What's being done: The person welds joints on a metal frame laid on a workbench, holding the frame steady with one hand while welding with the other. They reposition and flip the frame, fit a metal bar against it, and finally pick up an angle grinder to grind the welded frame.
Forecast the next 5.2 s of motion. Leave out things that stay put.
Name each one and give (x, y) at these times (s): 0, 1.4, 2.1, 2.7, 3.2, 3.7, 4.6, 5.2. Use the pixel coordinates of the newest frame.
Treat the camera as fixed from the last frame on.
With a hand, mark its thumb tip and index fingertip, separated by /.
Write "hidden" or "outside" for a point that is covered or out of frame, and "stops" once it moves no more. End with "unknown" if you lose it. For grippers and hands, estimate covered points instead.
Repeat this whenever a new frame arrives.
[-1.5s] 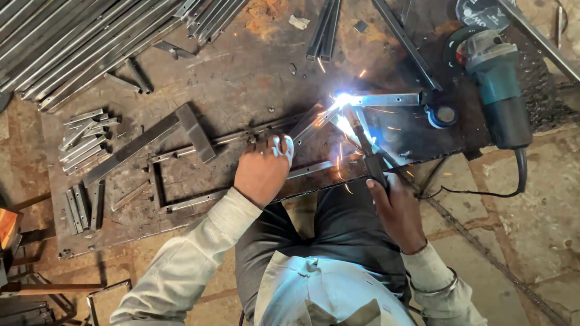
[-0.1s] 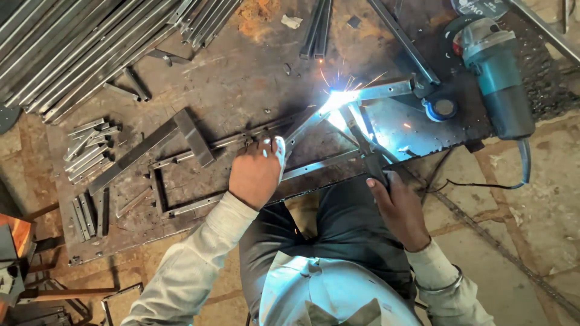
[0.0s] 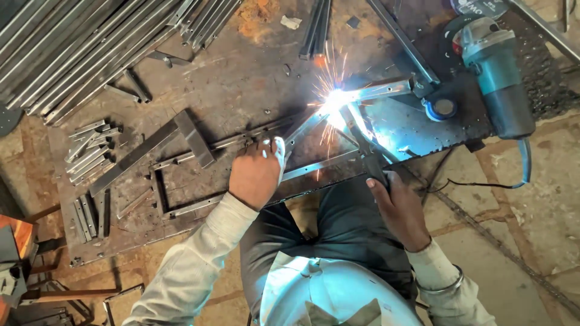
black welding torch: (372, 163) (439, 110) (401, 60) (441, 104) (426, 141) (415, 151) (411, 153) (408, 155)
L-shaped square-tube metal frame: (332, 103) (318, 86) (312, 76) (307, 47) (320, 71) (315, 95) stops
left hand: (279, 149)/(273, 147) (276, 143)/(262, 134) (291, 116)/(274, 107) (287, 114)/(262, 90) (296, 85)/(294, 67) (287, 97)/(291, 82) stops
right hand: (372, 181)/(379, 184) (435, 114)/(428, 114) (393, 82)/(414, 60) (426, 130)/(433, 119) (427, 158)/(414, 160) (410, 169)/(402, 188) (407, 167)/(396, 184) (407, 171)/(394, 186)

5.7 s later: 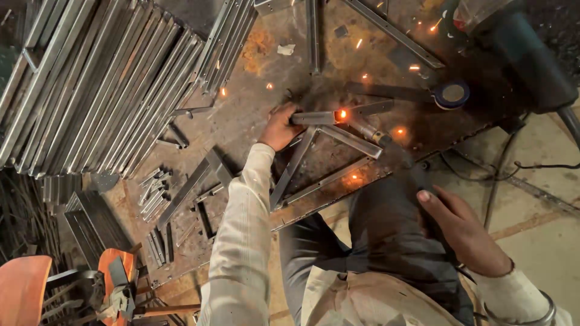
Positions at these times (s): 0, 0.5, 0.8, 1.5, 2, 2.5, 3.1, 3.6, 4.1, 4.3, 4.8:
black welding torch: (412, 177) (412, 178) (413, 179) (430, 171) (398, 43) (404, 48) (392, 59) stops
L-shaped square-tube metal frame: (330, 118) (327, 117) (326, 117) (330, 114) (328, 104) (246, 130) (233, 138) (222, 143) (272, 147) (274, 151) (297, 137)
left hand: (304, 126)/(299, 113) (304, 125)/(301, 114) (303, 124)/(303, 108) (307, 123)/(303, 108) (296, 117)/(289, 105) (271, 164)/(267, 157) (274, 192)/(273, 189) (270, 186)/(273, 191) (299, 186)/(302, 186) (297, 199)/(299, 201) (285, 191)/(280, 168)
right hand: (422, 191)/(420, 213) (421, 192)/(420, 214) (421, 190)/(417, 212) (435, 184)/(427, 201) (399, 55)/(403, 57) (417, 70)/(422, 57) (359, 183)/(366, 168) (306, 219)/(302, 205) (329, 205)/(330, 196) (363, 162)/(371, 146) (326, 132)/(340, 115)

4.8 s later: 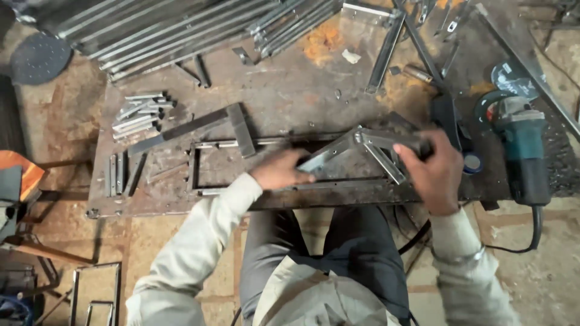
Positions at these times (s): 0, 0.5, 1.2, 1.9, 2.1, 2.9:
L-shaped square-tube metal frame: (357, 139) (354, 131) (369, 129) (387, 137) (390, 140) (394, 141)
steel try square: (208, 120) (208, 120) (201, 112) (258, 81) (322, 99) (368, 103)
left hand: (313, 181)/(310, 158) (307, 152)/(303, 139) (239, 126)/(216, 120) (293, 142)/(283, 126) (314, 151)/(310, 137) (336, 151)/(333, 138)
right hand: (397, 147)/(417, 139) (373, 105)/(398, 97) (387, 106)/(400, 93) (397, 113)/(411, 102) (401, 122)/(412, 104) (399, 123)/(411, 103)

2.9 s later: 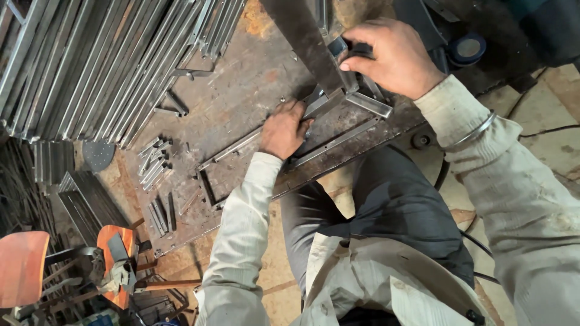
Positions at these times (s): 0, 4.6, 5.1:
left hand: (311, 122)/(302, 110) (313, 115)/(308, 100) (319, 116)/(314, 100)

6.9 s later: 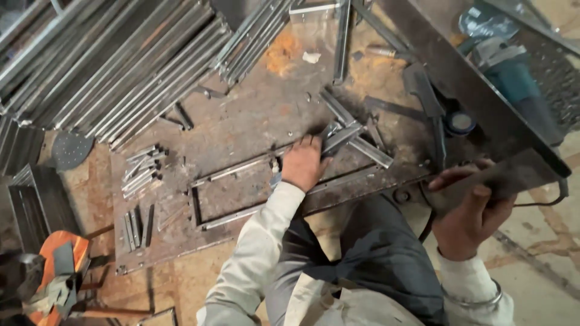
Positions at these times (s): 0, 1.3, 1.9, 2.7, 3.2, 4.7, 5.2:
L-shaped square-tube metal frame: (349, 131) (285, 149) (275, 143) (258, 137) (245, 133) (219, 135) (225, 162)
steel try square: (494, 118) (449, 122) (420, 131) (427, 142) (482, 144) (355, 208) (324, 175)
left hand: (332, 159)/(318, 139) (256, 172)/(257, 161) (248, 160)/(249, 146) unknown
right hand: (483, 184)/(478, 168) (490, 205)/(457, 175) (461, 196)/(436, 174) (472, 193)/(444, 186) (508, 193)/(490, 209) (366, 227)/(348, 192) (282, 237)/(290, 202)

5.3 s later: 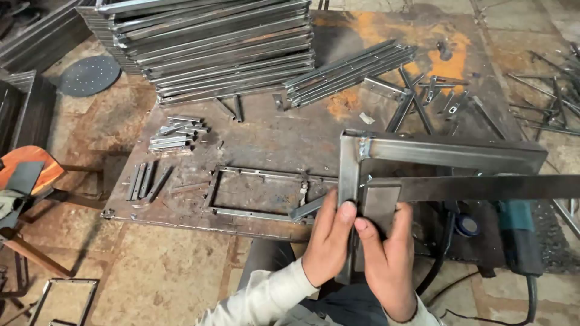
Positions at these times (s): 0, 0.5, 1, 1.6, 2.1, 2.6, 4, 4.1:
L-shaped square-tube metal frame: (361, 148) (368, 158) (371, 163) (357, 167) (355, 171) (355, 174) (242, 154) (220, 163)
steel try square: (440, 188) (445, 195) (446, 198) (470, 205) (473, 211) (468, 209) (405, 187) (382, 186)
left hand: (348, 206)/(355, 189) (364, 216)/(362, 201) (366, 221)/(360, 206) (359, 225)/(361, 203) (358, 228)/(361, 205) (358, 229)/(360, 208) (268, 181)/(273, 191) (251, 183)/(254, 193)
right hand: (362, 219)/(382, 197) (376, 215)/(389, 199) (376, 217)/(389, 204) (374, 220)/(387, 206) (376, 223)/(388, 209) (372, 224)/(384, 212) (364, 229)/(363, 215) (351, 232)/(352, 216)

